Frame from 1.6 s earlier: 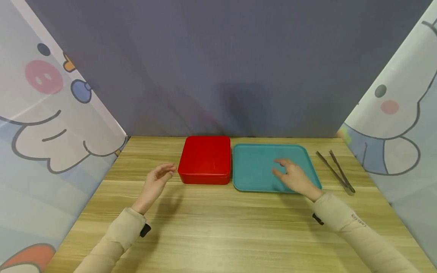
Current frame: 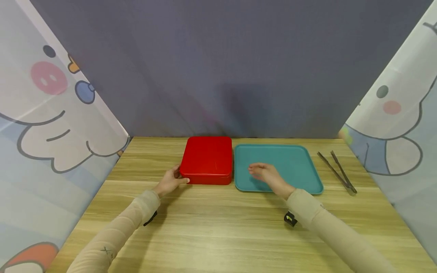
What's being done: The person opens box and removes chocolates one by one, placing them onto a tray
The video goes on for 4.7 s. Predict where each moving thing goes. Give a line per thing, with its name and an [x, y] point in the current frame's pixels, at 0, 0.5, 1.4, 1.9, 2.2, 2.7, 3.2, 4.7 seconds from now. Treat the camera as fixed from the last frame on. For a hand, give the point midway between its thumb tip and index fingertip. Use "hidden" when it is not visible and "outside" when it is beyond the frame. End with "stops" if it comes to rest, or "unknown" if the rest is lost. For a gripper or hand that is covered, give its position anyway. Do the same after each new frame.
left hand: [184, 173] [185, 173] [186, 174] [185, 174] [185, 174] [184, 174] [177, 160] [180, 151]
right hand: [251, 169] [239, 156] [232, 158] [230, 158] [229, 158] stops

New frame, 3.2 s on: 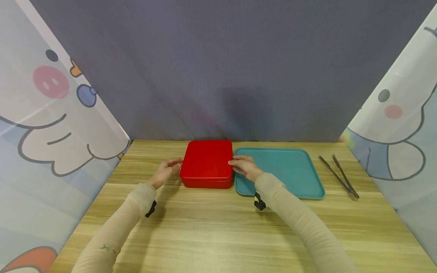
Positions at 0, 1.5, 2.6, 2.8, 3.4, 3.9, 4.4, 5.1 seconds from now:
red square box lid: [208, 159] [208, 155] [209, 167] [208, 172] [203, 185] [202, 201] [200, 216] [200, 222]
left hand: [177, 164] [180, 154] [179, 166] [178, 170] [171, 184] [170, 199] [167, 212] [169, 220]
right hand: [230, 161] [231, 158] [236, 170] [235, 174] [231, 189] [231, 206] [229, 223] [229, 229]

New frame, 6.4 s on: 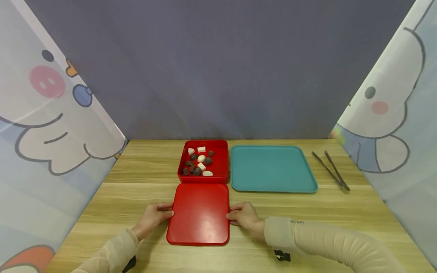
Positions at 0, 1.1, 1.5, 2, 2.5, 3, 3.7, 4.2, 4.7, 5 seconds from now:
left hand: [170, 213] [170, 214] [171, 213] [171, 192] [172, 164] [178, 161] [179, 163] stops
right hand: [226, 218] [228, 218] [231, 211] [233, 196] [239, 199] [247, 204] [272, 201] [324, 172] [352, 173] [350, 178]

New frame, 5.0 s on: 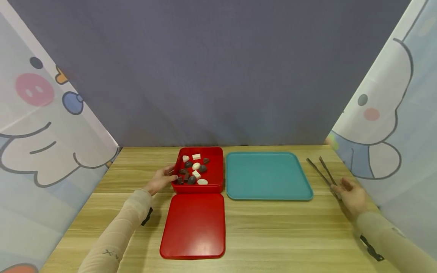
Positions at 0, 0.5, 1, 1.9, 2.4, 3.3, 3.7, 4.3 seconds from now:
metal tongs: [326, 176] [326, 175] [326, 174] [329, 172] [327, 166] [306, 156] [289, 157] [266, 164]
right hand: [345, 184] [336, 185] [333, 184] [340, 181] [338, 174] [312, 167] [296, 165] [273, 169]

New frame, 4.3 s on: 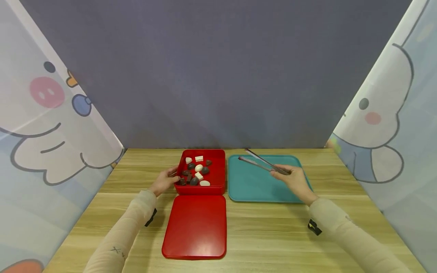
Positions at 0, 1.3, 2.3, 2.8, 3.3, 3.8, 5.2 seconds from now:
metal tongs: [264, 162] [238, 161] [231, 160] [226, 160] [222, 161] stops
right hand: [274, 171] [244, 168] [237, 166] [232, 166] [226, 166] stops

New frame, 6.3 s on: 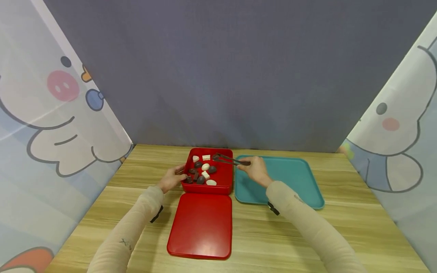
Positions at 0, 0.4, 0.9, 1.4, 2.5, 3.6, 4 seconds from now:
metal tongs: [231, 160] [241, 158] [252, 156] [258, 158] [259, 166] stops
small brown chocolate: [216, 157] [224, 155] [236, 151] [241, 154] [245, 162] stops
right hand: [238, 166] [247, 165] [260, 162] [265, 164] [267, 171] stops

